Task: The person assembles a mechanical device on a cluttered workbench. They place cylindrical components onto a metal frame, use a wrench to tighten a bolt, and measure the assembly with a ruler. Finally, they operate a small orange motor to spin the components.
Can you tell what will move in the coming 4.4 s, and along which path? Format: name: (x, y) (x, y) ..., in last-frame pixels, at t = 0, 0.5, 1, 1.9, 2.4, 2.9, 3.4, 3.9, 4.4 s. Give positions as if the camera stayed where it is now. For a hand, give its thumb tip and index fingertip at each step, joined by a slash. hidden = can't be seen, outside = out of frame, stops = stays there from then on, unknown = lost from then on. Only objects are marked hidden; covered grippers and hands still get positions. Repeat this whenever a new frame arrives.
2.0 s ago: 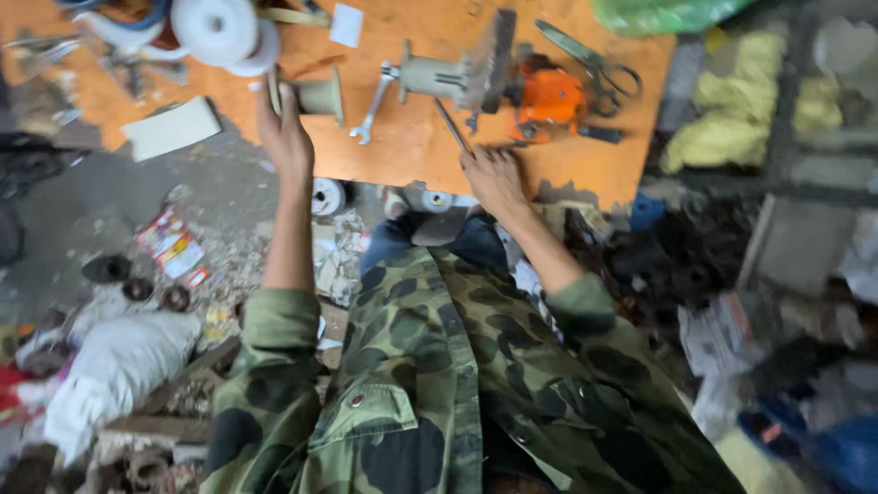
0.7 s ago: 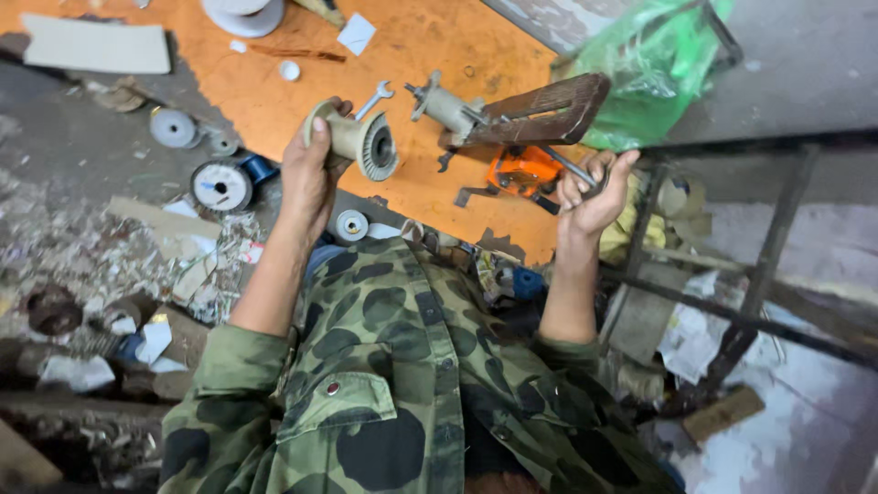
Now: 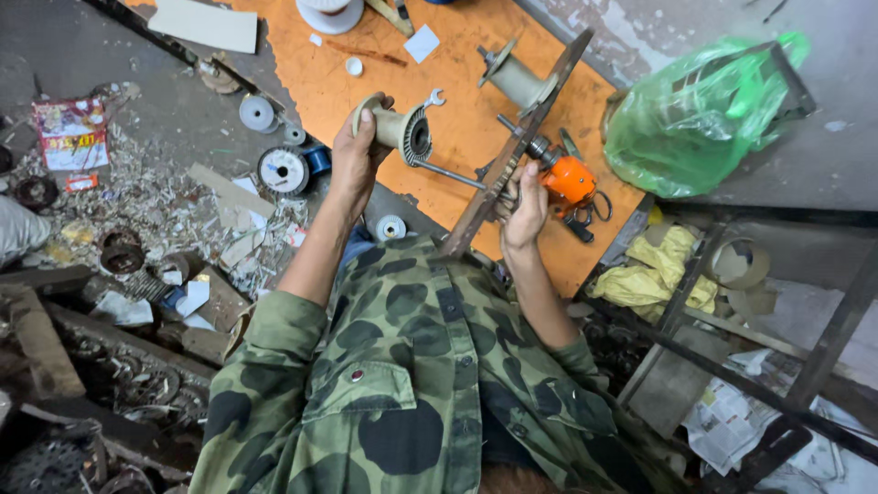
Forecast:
beige plastic spool: (392, 129) (397, 143) (436, 158) (463, 171) (473, 174) (476, 179) (477, 179) (465, 171) (485, 157)
long metal bolt: (453, 176) (454, 176) (472, 189) (436, 147) (444, 145) (447, 148) (438, 146) (430, 144) (446, 119)
rusty slotted metal winding arm: (521, 141) (521, 131) (524, 122) (526, 123) (507, 121) (505, 122) (502, 118) (504, 119) (520, 121)
dark metal washer: hidden hidden hidden hidden (426, 146) (418, 129) hidden hidden hidden
left hand: (366, 110)/(380, 97) (378, 127)/(388, 106) (420, 149)/(421, 113) (458, 160)/(440, 118) (396, 124)/(444, 114) (384, 107)/(442, 100) (403, 130)/(435, 86) (425, 158)/(444, 99) (484, 141)/(483, 89)
right hand: (538, 169)/(516, 190) (524, 179)/(503, 195) (516, 177)/(489, 179) (501, 183)/(487, 174) (505, 177)/(481, 173) (506, 180)/(480, 174) (507, 178)/(482, 173) (508, 177)/(489, 176) (519, 148)/(507, 142)

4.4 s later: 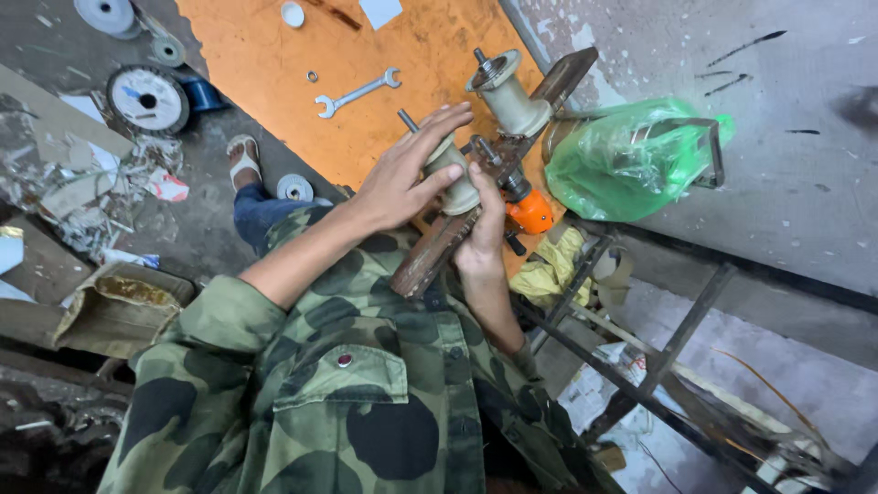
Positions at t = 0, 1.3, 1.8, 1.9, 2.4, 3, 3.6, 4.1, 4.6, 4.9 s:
beige plastic spool: (450, 178) (439, 153) (436, 159) (436, 158) (435, 154) (425, 152) (423, 149) (419, 141) (410, 141) (410, 140)
long metal bolt: (407, 121) (406, 109) (401, 118) (401, 117) (399, 110) (391, 111) (385, 106) (386, 103) (377, 100) (379, 99)
rusty slotted metal winding arm: (501, 162) (507, 146) (506, 151) (506, 152) (503, 144) (497, 144) (495, 141) (490, 135) (480, 136) (480, 136)
small metal nut: (311, 77) hidden hidden hidden (387, 92) (381, 96) (373, 89) (376, 88) (366, 84) (360, 81)
dark metal washer: hidden (419, 125) (415, 133) (414, 133) (414, 127) (401, 127) (399, 124) (396, 117) (388, 119) (388, 117)
left hand: (460, 171)/(466, 114) (321, 82)/(310, 50) (333, 64)/(328, 57) (357, 80)/(361, 79) (382, 97)/(392, 84) (369, 88)/(375, 78) (362, 88)/(369, 86) (366, 81)/(367, 79) (352, 80)/(357, 69) (351, 76)/(358, 66)
right hand: (480, 171)/(467, 160) (470, 153)/(460, 144) (465, 162)/(457, 155) (464, 163)/(457, 156) (463, 157)/(455, 149) (451, 156)/(453, 142) (448, 152)/(456, 130) (444, 147)/(453, 125) (433, 148)/(445, 125) (434, 148)/(446, 126)

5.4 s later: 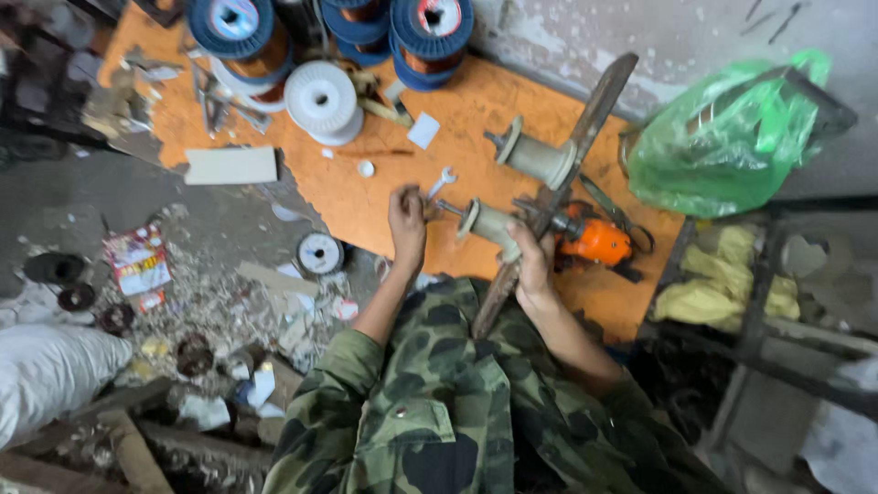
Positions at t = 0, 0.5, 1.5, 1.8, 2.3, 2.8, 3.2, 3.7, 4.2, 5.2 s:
beige plastic spool: (491, 226) (493, 228) (493, 231) (503, 234) (503, 230) (511, 222) (512, 223) (510, 227) (510, 227) (496, 222)
long metal bolt: (451, 209) (449, 209) (445, 211) (452, 214) (455, 208) (460, 193) (462, 196) (461, 199) (458, 197) (450, 200)
dark metal washer: (466, 217) (468, 217) (470, 218) (474, 222) (477, 224) (484, 217) (484, 218) (481, 221) (480, 220) (473, 211)
left hand: (422, 187)/(419, 176) (453, 196)/(446, 174) (463, 208)/(464, 190) (464, 223)/(473, 212) (471, 230)/(482, 220) (477, 227)/(487, 218) (476, 224)/(486, 217) (471, 226)/(482, 218) (472, 226)/(483, 218) (472, 213)/(485, 208)
right hand: (513, 225)/(522, 200) (519, 230)/(525, 206) (523, 227)/(525, 215) (559, 250)/(545, 233) (557, 270)/(560, 255) (561, 267)/(564, 252) (559, 264)/(561, 252) (557, 267)/(558, 256) (564, 259)/(554, 250) (564, 243)/(547, 249)

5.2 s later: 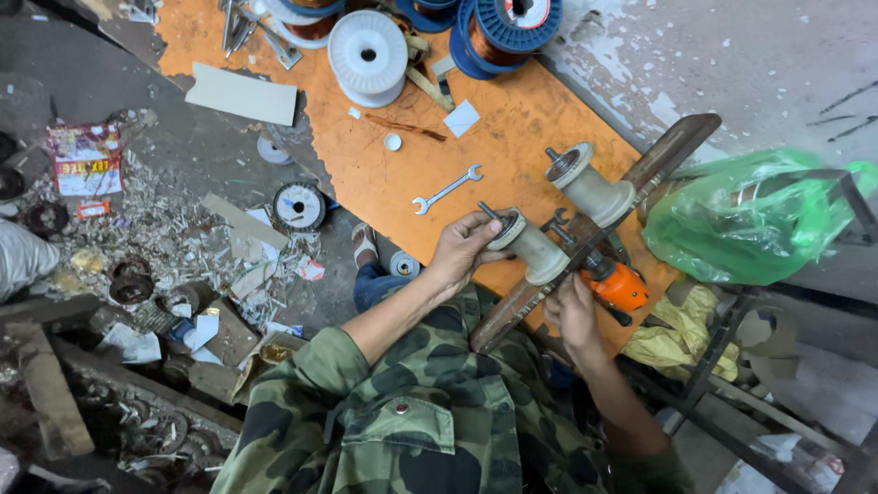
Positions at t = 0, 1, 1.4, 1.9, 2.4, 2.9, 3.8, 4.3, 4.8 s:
long metal bolt: (488, 211) (517, 216) (512, 215) (496, 210) stops
rusty slotted metal winding arm: (594, 237) (623, 235) (617, 235) (601, 236) (595, 238) (575, 251) stops
yellow measuring tape: (429, 85) (429, 85) (429, 85) (429, 85) (429, 85) (433, 38) (590, 86) (836, 161) (692, 305)
left hand: (493, 223)/(506, 220) (489, 236)/(499, 231) (488, 236)/(498, 232) (498, 229)/(510, 222) (479, 193)/(497, 187) (459, 58)/(455, 45) unknown
right hand: (567, 272)/(548, 273) (551, 282)/(555, 254) (546, 276)/(547, 255) (565, 284)/(568, 263) (564, 282)/(562, 273) (545, 300)/(547, 286) (553, 199)/(654, 55) (569, 329)/(571, 306) (667, 437)/(647, 428)

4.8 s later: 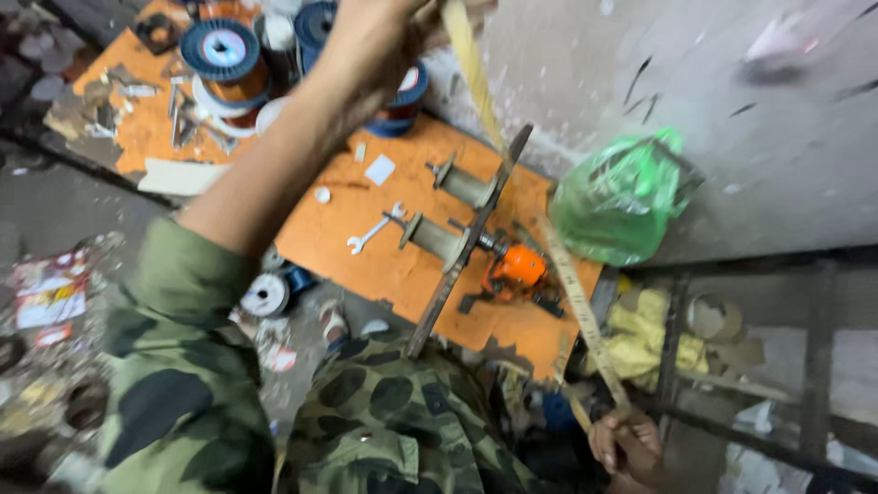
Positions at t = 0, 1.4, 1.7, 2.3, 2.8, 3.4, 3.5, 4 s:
yellow measuring tape: (556, 254) (450, 263) (451, 268) (456, 280) (445, 269) (439, 273) (440, 272) (450, 242)
left hand: outside (448, 164)/(466, 153) (469, 166)/(475, 161) (376, 333)/(379, 321) (441, 228)/(444, 219) (440, 222)/(428, 216) stops
right hand: (623, 421)/(603, 416) (428, 383)/(422, 373) (420, 376)/(415, 370) (406, 382)/(396, 379) (393, 379)/(385, 375) (374, 388)/(369, 383) (378, 373)/(375, 366) (423, 334)/(426, 320)

